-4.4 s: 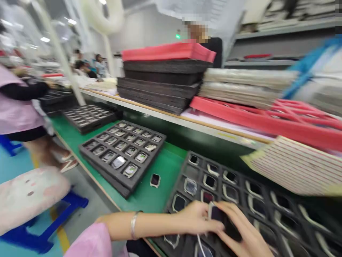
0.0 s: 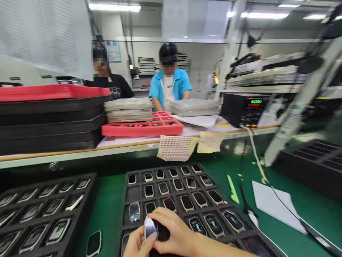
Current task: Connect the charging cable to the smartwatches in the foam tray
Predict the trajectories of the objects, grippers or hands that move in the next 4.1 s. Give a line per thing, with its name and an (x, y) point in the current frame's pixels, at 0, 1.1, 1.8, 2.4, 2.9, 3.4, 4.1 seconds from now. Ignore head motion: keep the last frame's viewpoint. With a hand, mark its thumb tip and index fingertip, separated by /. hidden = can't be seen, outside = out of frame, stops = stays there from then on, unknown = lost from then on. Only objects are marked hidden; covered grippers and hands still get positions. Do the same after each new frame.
black charging puck with white cable: (148, 231) (143, 235) (142, 238) (142, 239) (120, 217) (105, 242) (125, 243)
silver strapless smartwatch: (150, 228) (148, 233) (147, 238) (147, 239) (151, 231) (152, 235) (152, 240)
left hand: (156, 233)/(160, 230) (149, 233)/(153, 238) (149, 236)/(153, 229) (150, 235)/(153, 228) (128, 216)/(131, 219) (109, 241)/(114, 255) (135, 240)/(135, 249)
right hand: (156, 243)/(148, 218) (145, 249)/(142, 222) (146, 251)/(139, 225) (146, 248)/(139, 224) (150, 236)/(145, 219) (119, 253)/(120, 243) (132, 248)/(119, 233)

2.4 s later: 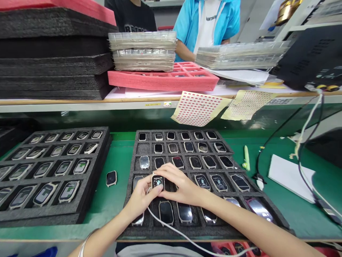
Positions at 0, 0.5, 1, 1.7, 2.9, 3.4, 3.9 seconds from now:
black charging puck with white cable: (156, 185) (135, 166) (123, 182) (140, 185) (141, 194) hidden hidden
silver strapless smartwatch: (137, 183) hidden hidden (145, 182) (141, 191) (147, 189) (153, 187)
left hand: (163, 184)/(165, 179) (143, 167)/(145, 169) (126, 182)/(131, 192) (150, 185)/(149, 190) (155, 195)/(155, 195) unknown
right hand: (159, 192)/(153, 174) (162, 184)/(158, 171) (135, 189)/(135, 183) (147, 190)/(135, 178) (158, 216)/(151, 193) unknown

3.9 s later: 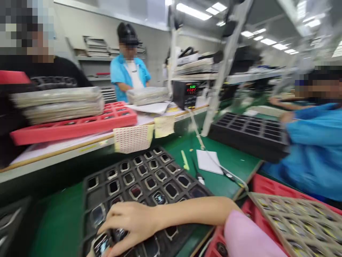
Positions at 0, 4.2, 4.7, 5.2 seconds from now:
silver strapless smartwatch: (102, 245) (86, 243) stops

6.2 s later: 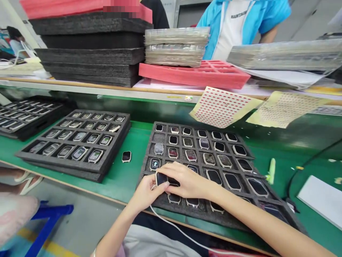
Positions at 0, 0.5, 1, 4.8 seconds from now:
silver strapless smartwatch: (161, 179) (161, 180) (159, 183) (151, 187)
silver strapless smartwatch: (174, 197) hidden hidden (177, 176)
left hand: (170, 183)/(169, 185) (167, 181)/(164, 186) (165, 185)/(163, 188) (185, 178)/(185, 180)

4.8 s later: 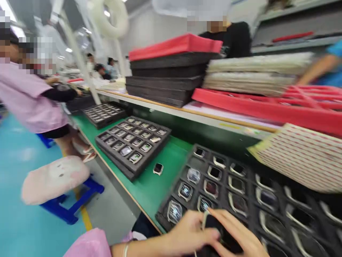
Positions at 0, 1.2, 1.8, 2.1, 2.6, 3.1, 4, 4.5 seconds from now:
black charging puck with white cable: hidden (207, 255) (205, 246) (204, 246) (196, 218) (206, 218) outside outside
silver strapless smartwatch: (213, 226) (211, 255) outside (207, 248) (226, 227) (217, 235) (201, 249) (201, 249)
left hand: (225, 235)/(223, 238) outside outside (213, 255)/outside (208, 234)/(205, 221) (219, 237)/(215, 225) outside outside

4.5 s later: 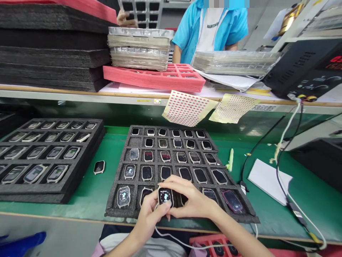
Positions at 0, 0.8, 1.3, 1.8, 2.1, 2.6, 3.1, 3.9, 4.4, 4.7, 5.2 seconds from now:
black charging puck with white cable: (163, 198) (164, 205) (163, 205) (152, 188) (176, 185) (184, 191) (181, 200) (182, 208) (183, 210) (182, 209) (173, 190)
silver strapless smartwatch: hidden hidden hidden hidden (189, 206) (192, 196) (184, 200) (186, 207) (187, 208) (187, 209) (195, 198)
left hand: (170, 201)/(172, 202) (170, 206)/(172, 203) (170, 207)/(172, 202) (153, 188)/(156, 184) (177, 185)/(180, 186) (196, 203)/(191, 196) (191, 201)/(187, 212) (190, 209)/(189, 217) (190, 211)/(189, 220) (189, 211)/(188, 219) (175, 188)/(175, 189)
right hand: (167, 210)/(159, 187) (169, 215)/(160, 190) (169, 215)/(160, 190) (180, 211)/(172, 191) (192, 216)/(186, 198) (195, 205)/(189, 183) (185, 210)/(180, 188) (186, 221)/(183, 193) (187, 223)/(185, 194) (187, 225)/(185, 194) (193, 214)/(189, 188)

